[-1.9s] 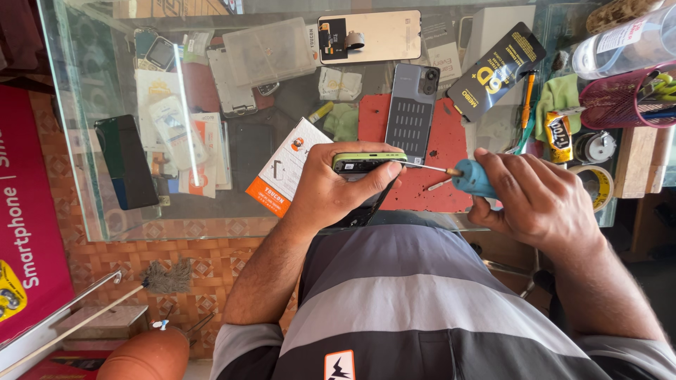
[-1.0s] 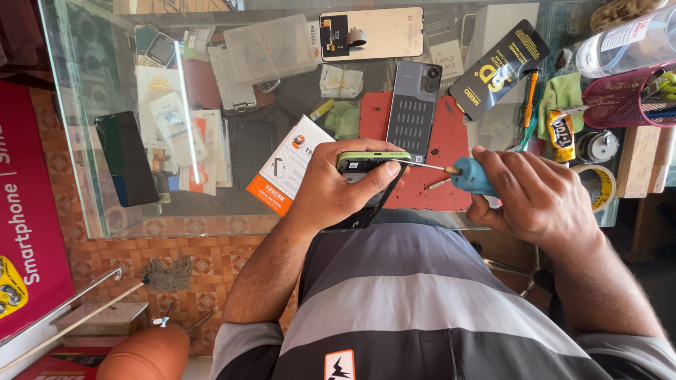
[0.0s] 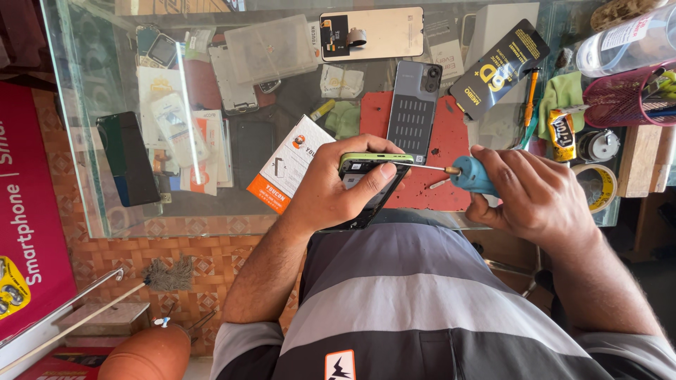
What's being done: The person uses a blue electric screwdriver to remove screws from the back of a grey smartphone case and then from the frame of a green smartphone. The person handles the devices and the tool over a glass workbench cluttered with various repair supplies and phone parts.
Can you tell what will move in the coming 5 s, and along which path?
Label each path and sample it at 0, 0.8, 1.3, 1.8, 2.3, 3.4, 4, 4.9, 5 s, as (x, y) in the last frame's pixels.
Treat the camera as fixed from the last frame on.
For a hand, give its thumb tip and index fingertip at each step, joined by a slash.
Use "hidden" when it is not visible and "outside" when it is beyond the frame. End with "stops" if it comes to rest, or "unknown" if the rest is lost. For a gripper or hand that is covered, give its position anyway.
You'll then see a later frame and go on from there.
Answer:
blue electric screwdriver: (475, 176) (472, 175) (473, 176) (472, 174) (469, 174) (461, 172) stops
left hand: (392, 170)/(399, 159) (393, 168)/(389, 154) stops
right hand: (470, 185)/(482, 146) (464, 184)/(477, 145) (471, 181)/(479, 147) (471, 180)/(479, 144) (462, 184)/(475, 144) (456, 181)/(463, 142) (453, 183)/(461, 145) (456, 183)/(463, 144) (459, 185)/(463, 148)

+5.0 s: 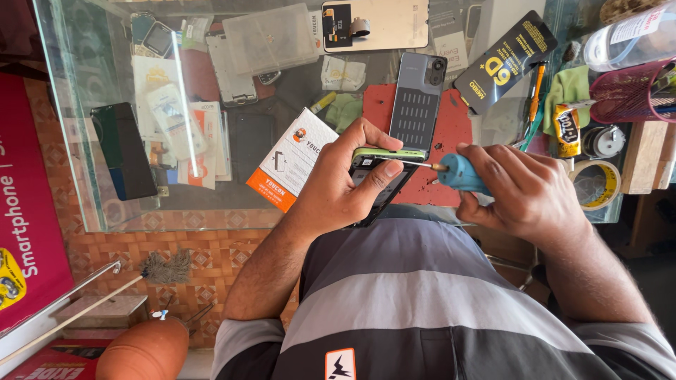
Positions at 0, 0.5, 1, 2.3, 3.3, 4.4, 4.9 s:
left hand: (399, 166)/(390, 150) (398, 167)/(389, 151) (398, 166)/(391, 152) (402, 170)/(393, 153) (399, 166)/(383, 148) (391, 151)/(394, 129) (388, 147)/(389, 125)

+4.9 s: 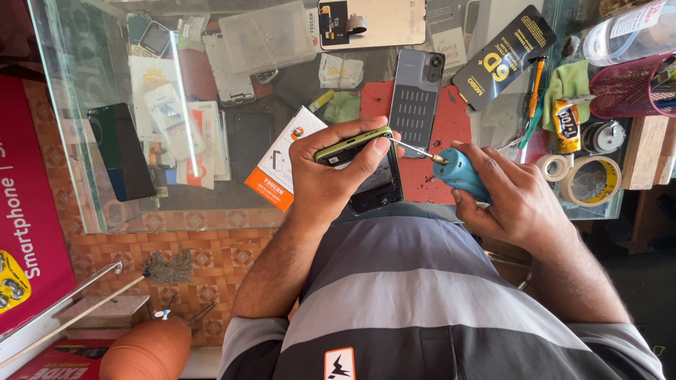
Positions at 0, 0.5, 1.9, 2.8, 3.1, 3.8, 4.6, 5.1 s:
green smartphone with back cover off: (367, 172) (367, 172) (366, 177) (366, 174) (365, 168) (357, 154) (371, 129) (433, 147)
blue electric screwdriver: (461, 173) (460, 172) (465, 169) (467, 169) (460, 171) (504, 113) (513, 81) (513, 81)
left hand: (383, 144)/(384, 122) (383, 146)/(382, 124) (390, 150)/(388, 128) (387, 146)/(385, 125) (382, 140)/(377, 121) (338, 109)/(337, 88) (291, 108)/(297, 78) (392, 174)/(415, 141)
right hand: (463, 190)/(464, 137) (457, 184)/(465, 141) (463, 180)/(472, 138) (465, 180)/(471, 142) (452, 186)/(464, 143) (490, 124)/(514, 98) (436, 169)/(413, 148) (485, 116)/(463, 116)

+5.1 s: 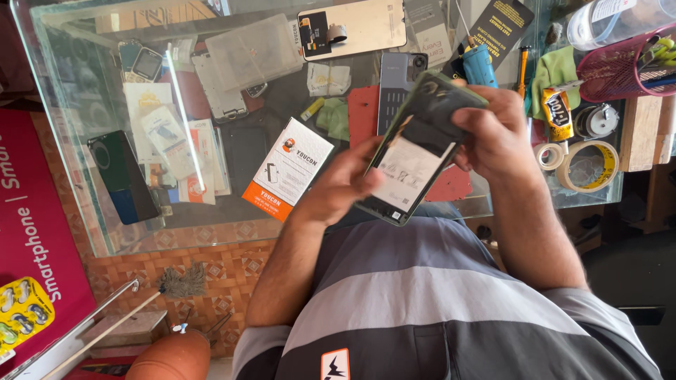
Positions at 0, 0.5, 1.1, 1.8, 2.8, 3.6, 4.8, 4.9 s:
green smartphone with back cover off: (416, 148) (348, 143) (344, 134) (318, 116) (320, 119) (318, 117) stops
blue electric screwdriver: (480, 70) (478, 81) (469, 140) (448, 204) (449, 201) (447, 199) (441, 195) (441, 195)
left hand: (376, 178)/(398, 144) (363, 145)/(357, 122) (371, 157)/(352, 115) (372, 156)/(312, 105) (399, 152)/(383, 126) (397, 159)/(382, 128) stops
right hand: (464, 113)/(444, 115) (468, 93)/(502, 64) (472, 143)/(458, 120) (452, 220)/(455, 183) (450, 217)/(462, 180) (446, 215)/(459, 176) (441, 213)/(452, 174) (441, 212)/(452, 174)

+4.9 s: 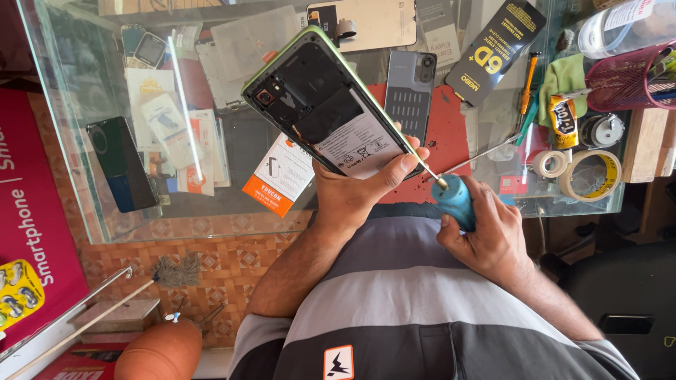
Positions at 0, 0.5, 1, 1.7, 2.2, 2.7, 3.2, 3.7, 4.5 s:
green smartphone with back cover off: (330, 109) (340, 104) (336, 115) (336, 117) (338, 121) (338, 120) (340, 123) (342, 122) (343, 128)
left hand: (407, 160)/(393, 130) (385, 146)/(373, 104) (395, 149)/(384, 121) (397, 152)/(385, 118) (403, 156)/(394, 129) (398, 155)/(389, 129) (396, 157)/(388, 129) (381, 146)/(376, 107) (395, 152)/(384, 120)

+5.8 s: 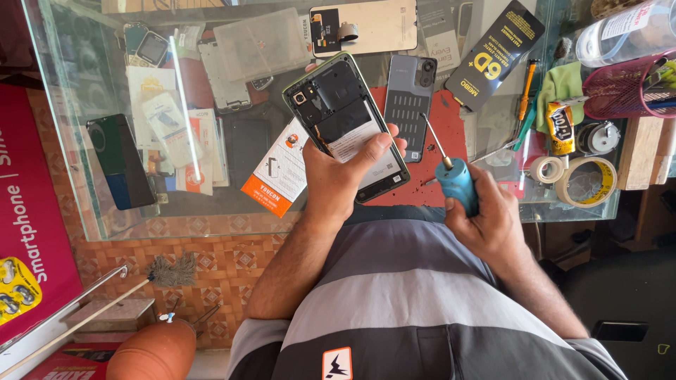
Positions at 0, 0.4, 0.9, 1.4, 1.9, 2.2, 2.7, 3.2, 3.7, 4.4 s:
green smartphone with back cover off: (345, 127) (347, 128) (345, 128) (344, 116) (349, 115) (335, 111) (258, 118) (302, 110) (324, 126) (348, 129)
blue electric screwdriver: (456, 186) (439, 195) (436, 195) (433, 192) (435, 202) (424, 191) (374, 176) (406, 178) (442, 176) (435, 199)
left hand: (387, 136)/(373, 103) (388, 142)/(384, 120) (389, 141)/(383, 120) (385, 132)/(378, 107) (390, 128)/(385, 104) (377, 127)/(367, 96) (305, 125)/(296, 106) (347, 120)/(336, 100) (348, 130)/(339, 100) (385, 145)/(375, 119)
right hand: (452, 200)/(462, 165) (435, 210)/(441, 171) (433, 211)/(441, 172) (433, 205)/(423, 184) (433, 201)/(420, 190) (424, 198)/(412, 179) (373, 190)/(360, 168) (404, 191)/(394, 161) (438, 184)/(430, 161) (429, 213)/(439, 176)

